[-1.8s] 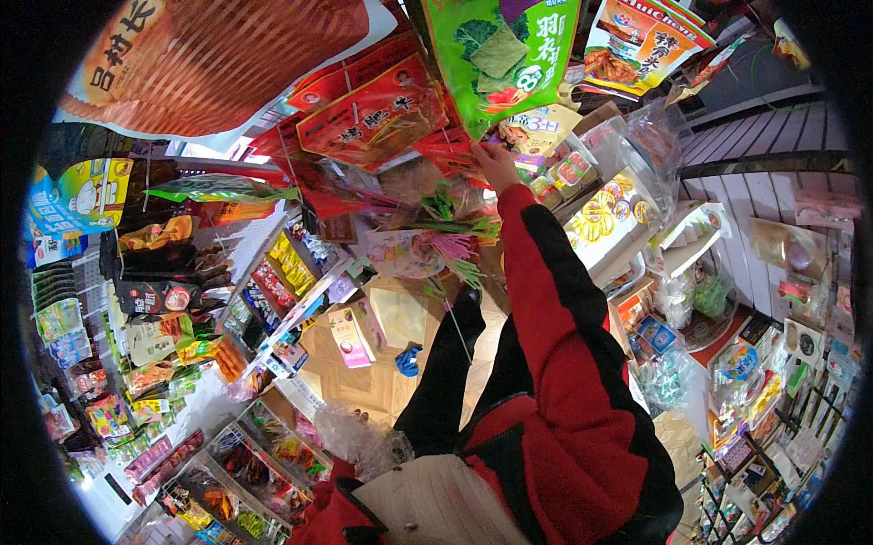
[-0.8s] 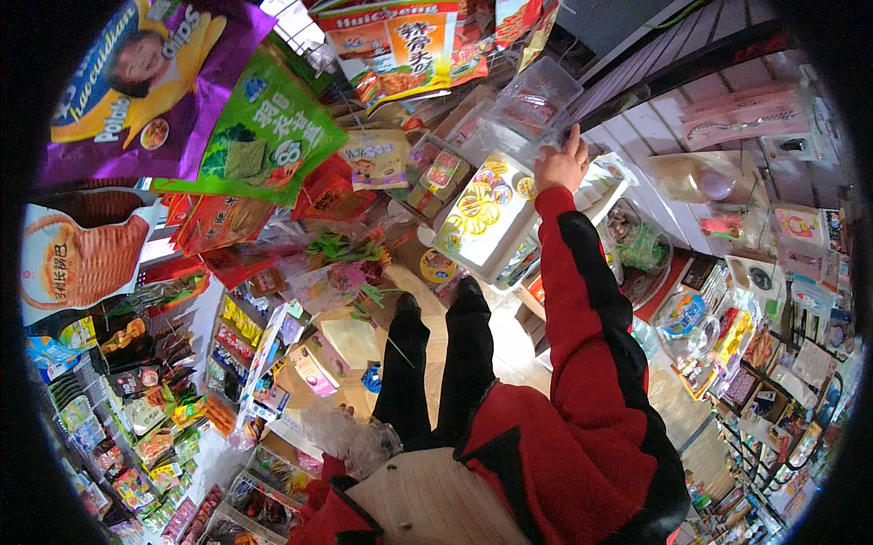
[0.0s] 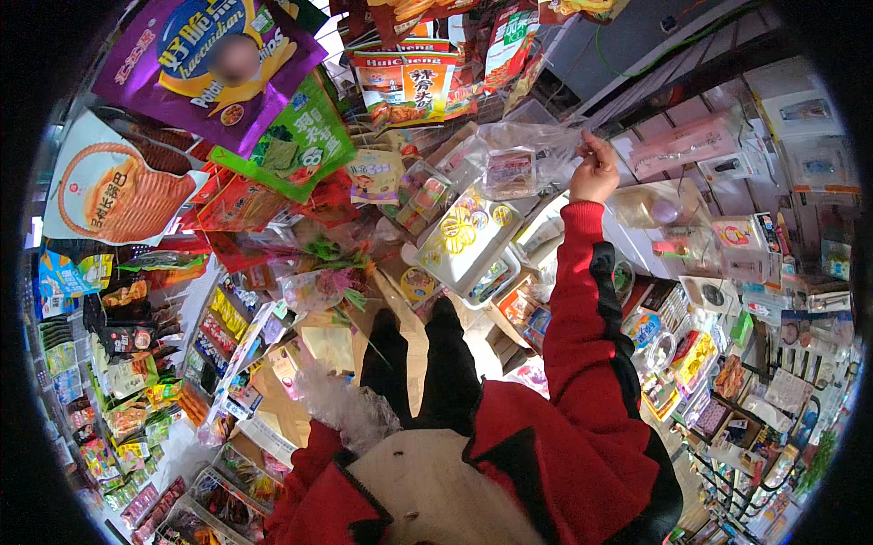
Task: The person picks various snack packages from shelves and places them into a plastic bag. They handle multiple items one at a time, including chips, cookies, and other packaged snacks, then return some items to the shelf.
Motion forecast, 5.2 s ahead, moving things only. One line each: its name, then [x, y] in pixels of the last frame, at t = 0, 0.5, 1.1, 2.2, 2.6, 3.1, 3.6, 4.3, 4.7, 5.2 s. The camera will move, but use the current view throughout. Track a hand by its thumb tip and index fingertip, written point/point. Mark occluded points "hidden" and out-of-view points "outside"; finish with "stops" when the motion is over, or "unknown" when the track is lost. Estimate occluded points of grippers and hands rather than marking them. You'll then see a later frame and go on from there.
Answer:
crumpled wad of clear plastic: [348, 406] [373, 407] [380, 416] [354, 428] [311, 358] [247, 354] [272, 412] [315, 478] [316, 476] [306, 471]
large clear plastic bag: [521, 159] [534, 265] [461, 378] [414, 320] [372, 307] [354, 303] [329, 293] [346, 361] [349, 370] [334, 364]
clear packet of orange spicy snack: [509, 172] [510, 281] [455, 448] [411, 399] [399, 385] [576, 355] [559, 251] [488, 157] [502, 171] [506, 183]
left hand: [342, 378]/[339, 368] [383, 342]/[396, 327] [406, 352]/[419, 331] [370, 357]/[383, 332] [297, 285]/[302, 271] [245, 320]/[249, 303] [249, 384]/[250, 383] [296, 447]/[298, 444] [303, 452]/[303, 445] [291, 440]/[278, 429]
right hand: [589, 156]/[586, 136] [621, 264]/[603, 236] [499, 374]/[459, 373] [379, 320]/[378, 311] [450, 389]/[450, 368] [589, 363]/[604, 351] [566, 251]/[573, 242] [506, 168]/[505, 160] [519, 180]/[523, 166] [441, 321]/[446, 289]

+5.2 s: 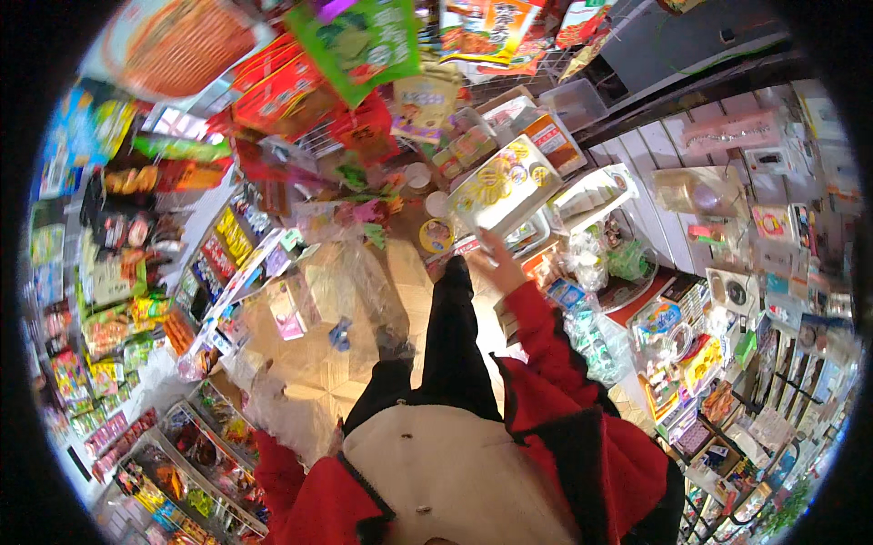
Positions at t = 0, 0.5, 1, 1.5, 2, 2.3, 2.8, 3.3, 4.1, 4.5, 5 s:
crumpled wad of clear plastic: [286, 411] [262, 457] [257, 462] [227, 470] [261, 405] [275, 395] [287, 421] [283, 414] [240, 427] [236, 483] [239, 440]
large clear plastic bag: [338, 300] [279, 376] [270, 412] [259, 422] [282, 421] [287, 417] [311, 404] [294, 402] [226, 427] [202, 470] [233, 433]
left hand: [277, 375]/[265, 361] [232, 431]/[235, 418] [228, 441]/[224, 426] [227, 447]/[216, 430] [256, 403]/[258, 386] [247, 397]/[254, 382] [302, 417]/[311, 409] [300, 401]/[310, 395] [265, 398]/[247, 386] [202, 519]/[193, 516] [228, 436]/[223, 399]
right hand: [468, 264]/[477, 233] [286, 402]/[274, 357] [312, 397]/[308, 391] [284, 417]/[287, 399] [273, 474]/[259, 461] [280, 458]/[267, 444] [280, 479]/[276, 474] [276, 465]/[271, 455] [217, 468]/[210, 464] [195, 477]/[179, 461] [216, 435]/[216, 441]

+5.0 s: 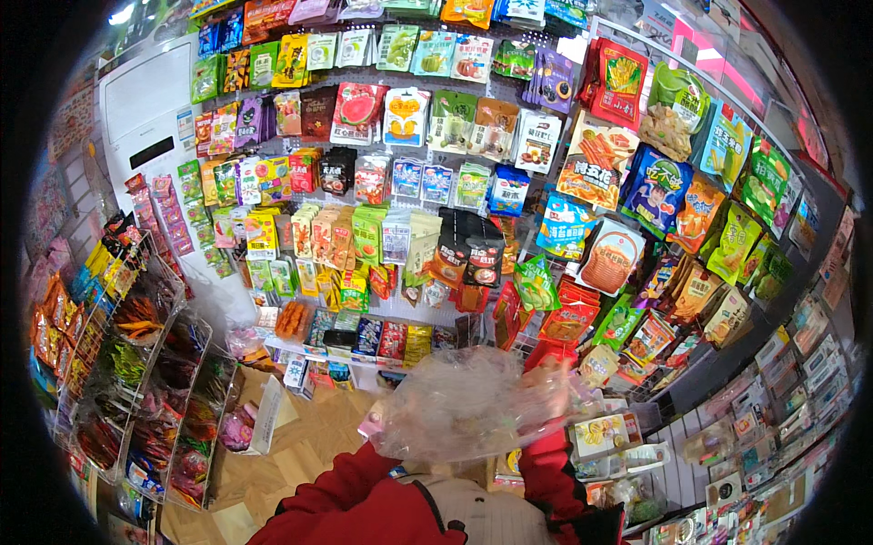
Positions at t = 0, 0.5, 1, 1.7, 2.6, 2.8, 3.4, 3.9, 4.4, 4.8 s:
crumpled wad of clear plastic: [457, 405] [458, 409] [393, 374] [332, 416] [311, 455] [321, 450] [324, 434] [312, 402] [395, 402] [439, 423]
large clear plastic bag: [471, 395] [456, 426] [422, 419] [385, 442] [360, 456] [368, 451] [374, 440] [356, 421] hidden hidden
left hand: [415, 400]/[419, 386] [437, 425]/[446, 423] [390, 393]/[401, 390] [325, 432]/[332, 425] [311, 470]/[318, 464] [317, 461]/[320, 459] [321, 448]/[325, 438] [313, 423]/[318, 417] [370, 414]/[376, 403] [419, 420]/[425, 408]
right hand: [563, 363]/[545, 367] [456, 413]/[444, 407] [497, 405]/[482, 396] [536, 287]/[544, 268] [497, 191]/[520, 184] [499, 193]/[505, 191] [512, 197]/[514, 196] [443, 329]/[458, 284] [405, 446]/[407, 373] [421, 434]/[428, 400]

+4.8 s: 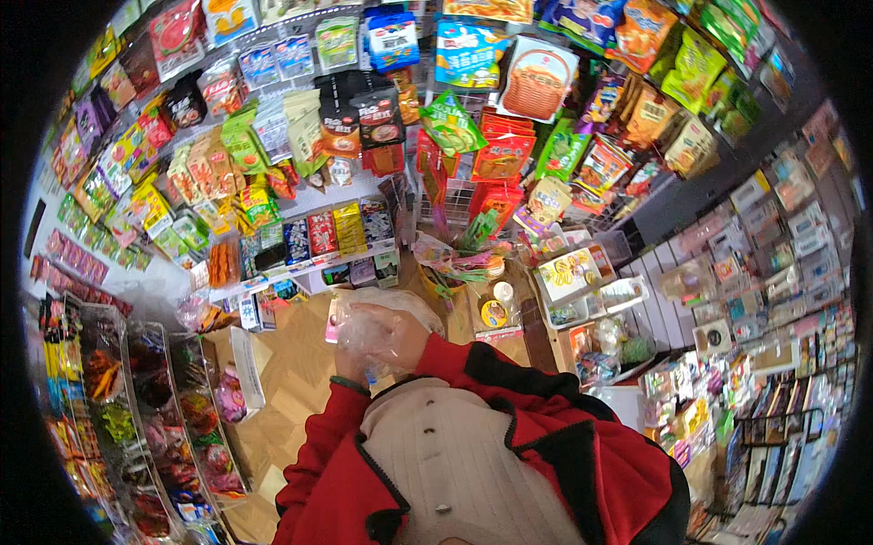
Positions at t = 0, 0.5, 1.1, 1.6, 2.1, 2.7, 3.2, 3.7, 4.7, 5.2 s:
crumpled wad of clear plastic: [379, 327] [384, 335] [485, 350] [585, 394] [567, 413] [551, 409] [496, 421] [340, 404] [397, 422] [417, 430]
left hand: [360, 328]/[362, 311] [358, 329]/[383, 319] [436, 336]/[438, 311] [548, 420]/[558, 399] [574, 431]/[582, 408] [550, 402]/[552, 369] [460, 425]/[466, 396] [316, 426]/[324, 399] [374, 436]/[353, 400] [380, 434]/[379, 407]
right hand: [361, 353]/[355, 308] [367, 367]/[354, 344] [533, 359]/[521, 342] [606, 330]/[601, 318] [553, 376]/[530, 373] [538, 413]/[514, 412] [505, 416]/[475, 417] [430, 434]/[418, 387] [408, 443]/[402, 408] [441, 427]/[427, 417]

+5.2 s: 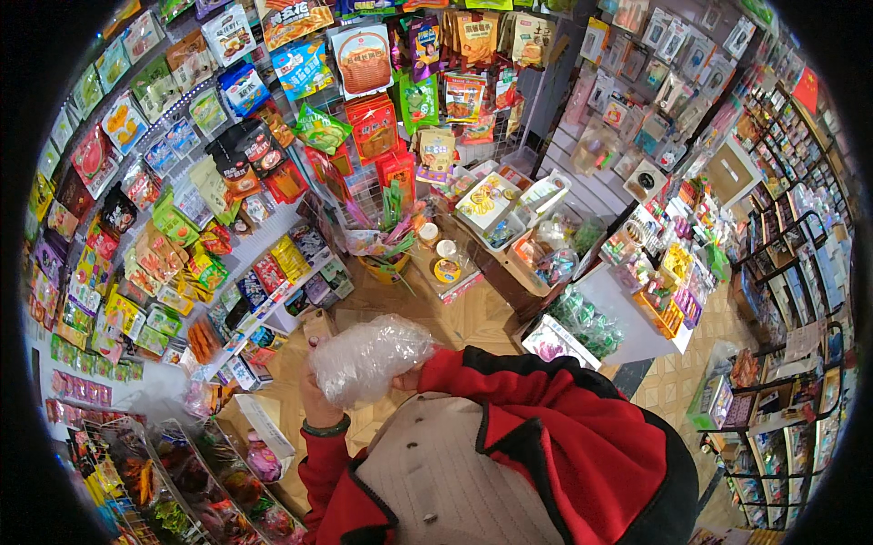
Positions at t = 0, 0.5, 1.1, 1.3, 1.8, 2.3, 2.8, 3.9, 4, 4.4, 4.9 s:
crumpled wad of clear plastic: [371, 358] [356, 347] [342, 350] [348, 349] [331, 385] [298, 493] [271, 484] [242, 391] [253, 385] [289, 376] [305, 344]
left hand: [335, 368]/[330, 349] [331, 368]/[321, 348] [350, 387]/[311, 351] [360, 383]/[319, 354] [343, 413]/[306, 402] [317, 509]/[300, 496] [283, 502]/[275, 488] [232, 407]/[238, 402] [233, 408]/[240, 406] [252, 409]/[255, 412] [261, 391]/[268, 397]
right hand: [395, 350]/[378, 346] [379, 358]/[357, 336] [359, 364]/[345, 340] [366, 348]/[348, 337] [344, 374]/[332, 380] [297, 488]/[293, 483] [270, 477]/[277, 477] [246, 389]/[251, 385] [256, 384]/[260, 381] [291, 373]/[296, 373] [307, 348]/[307, 340]

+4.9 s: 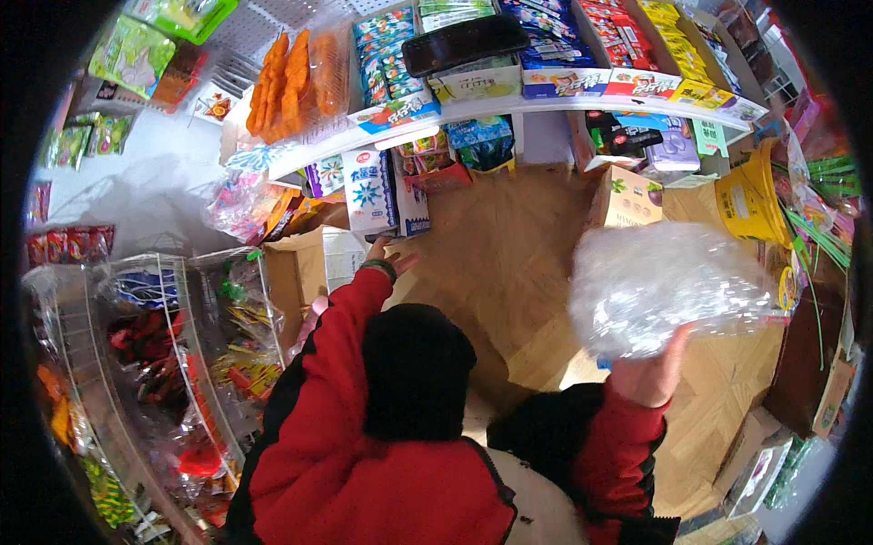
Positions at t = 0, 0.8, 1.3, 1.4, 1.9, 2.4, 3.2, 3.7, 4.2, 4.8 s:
crumpled wad of clear plastic: [668, 289] [616, 245] [604, 234] [597, 233] [587, 230] [592, 238] [597, 239] [589, 244] [553, 242] [553, 276]
white and blue snack box: [382, 191] [373, 159] [381, 165] stops
dark red snack pouch: hidden hidden hidden hidden hidden hidden [333, 172] [329, 173] [338, 197] [452, 160]
left hand: [386, 233]/[391, 244] [387, 161]/[389, 162] [323, 184]/[316, 180] [316, 171]/[311, 167] [376, 172]/[360, 143] [366, 164]/[350, 142] [318, 188]/[305, 180] [311, 180]/[310, 180] [284, 227]/[286, 197] [305, 145]/[302, 120]
right hand: [682, 322]/[668, 275] [648, 281]/[627, 237] [630, 265]/[610, 229] [623, 262]/[605, 227] [616, 256]/[602, 223] [624, 265]/[603, 228] [626, 269]/[604, 232] [619, 269]/[598, 233] [583, 260]/[576, 220] [611, 295]/[559, 238]

